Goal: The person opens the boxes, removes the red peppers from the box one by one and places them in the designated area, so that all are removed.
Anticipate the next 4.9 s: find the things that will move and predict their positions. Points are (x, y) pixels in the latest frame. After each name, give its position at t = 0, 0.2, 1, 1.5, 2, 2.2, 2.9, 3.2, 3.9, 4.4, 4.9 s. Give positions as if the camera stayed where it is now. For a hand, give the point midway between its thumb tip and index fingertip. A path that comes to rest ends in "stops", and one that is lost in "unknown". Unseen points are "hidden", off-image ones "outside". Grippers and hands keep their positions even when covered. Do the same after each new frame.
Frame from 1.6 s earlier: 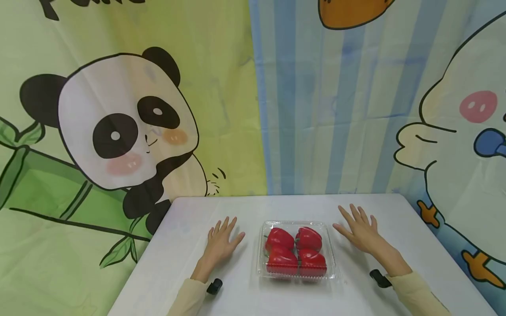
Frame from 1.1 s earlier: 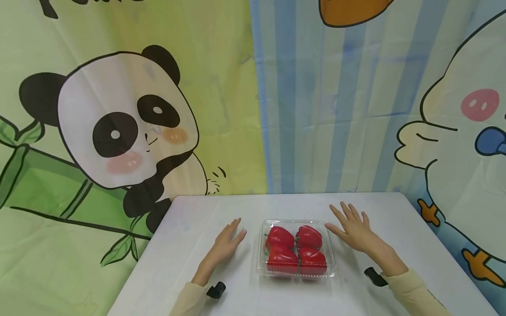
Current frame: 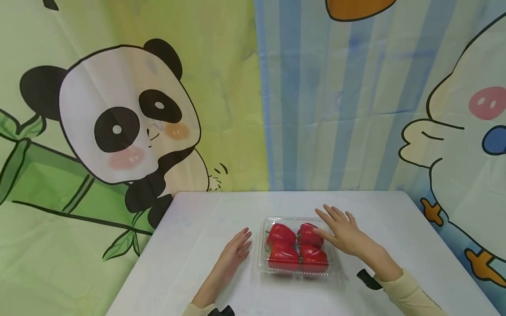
left hand: (244, 233) (243, 237) (248, 254) (253, 261) (255, 266) (256, 267) stops
right hand: (315, 222) (311, 225) (291, 241) (273, 252) (264, 267) (259, 272) stops

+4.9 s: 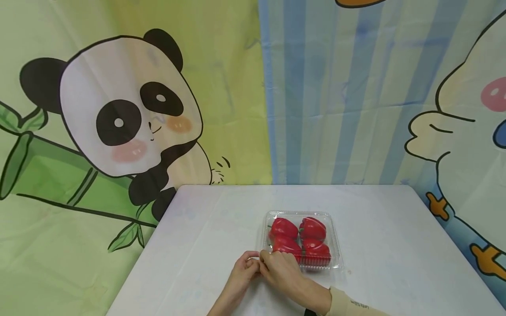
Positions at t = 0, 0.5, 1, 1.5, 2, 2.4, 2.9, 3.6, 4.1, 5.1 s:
left hand: (260, 261) (259, 254) (261, 247) (262, 240) (263, 234) stops
right hand: (261, 266) (260, 266) (268, 264) (286, 264) (312, 260) (334, 250) (342, 231) (336, 198) (334, 195) (327, 204)

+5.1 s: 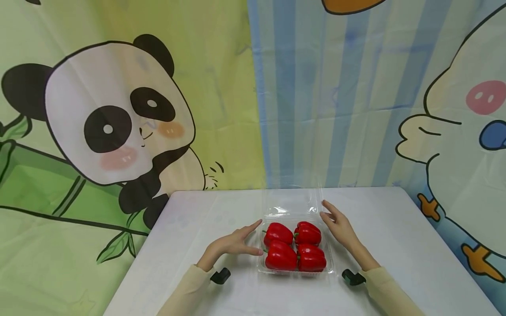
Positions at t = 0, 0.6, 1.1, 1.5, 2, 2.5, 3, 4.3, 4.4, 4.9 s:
right hand: (321, 207) (320, 211) (320, 212) (318, 214) (308, 228) (308, 236) stops

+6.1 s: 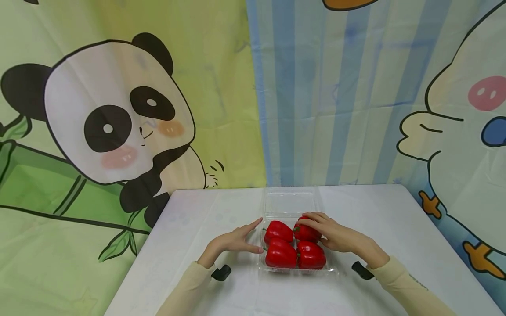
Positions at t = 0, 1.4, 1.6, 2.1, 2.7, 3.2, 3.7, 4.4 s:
red bell pepper: (308, 229) (310, 227) (311, 226) (313, 225) (319, 220) (326, 217) (331, 213) (338, 209)
right hand: (308, 235) (311, 231) (312, 229) (314, 227) (321, 223) (327, 220) (331, 217) (336, 213)

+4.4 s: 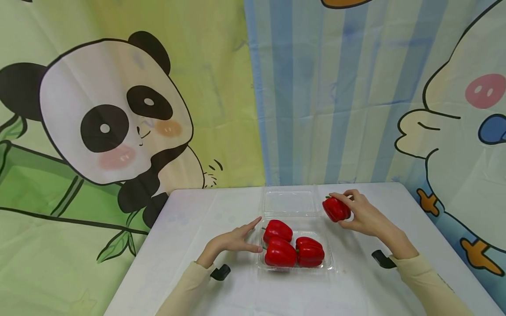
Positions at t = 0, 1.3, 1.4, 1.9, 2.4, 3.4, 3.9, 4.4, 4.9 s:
right hand: (335, 211) (338, 213) (337, 213) (336, 211) (336, 211) (337, 210) (335, 209) (329, 207) (323, 207)

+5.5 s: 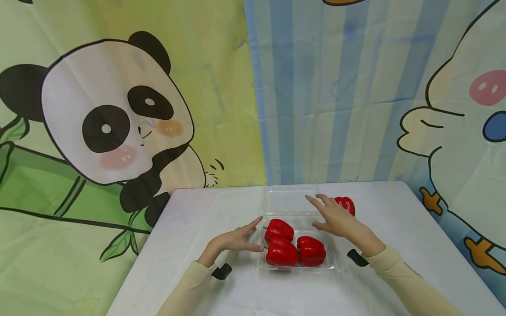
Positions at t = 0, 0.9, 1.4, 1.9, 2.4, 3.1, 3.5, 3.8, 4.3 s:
right hand: (309, 213) (297, 220) (292, 225) (286, 229) (282, 233) (278, 237) stops

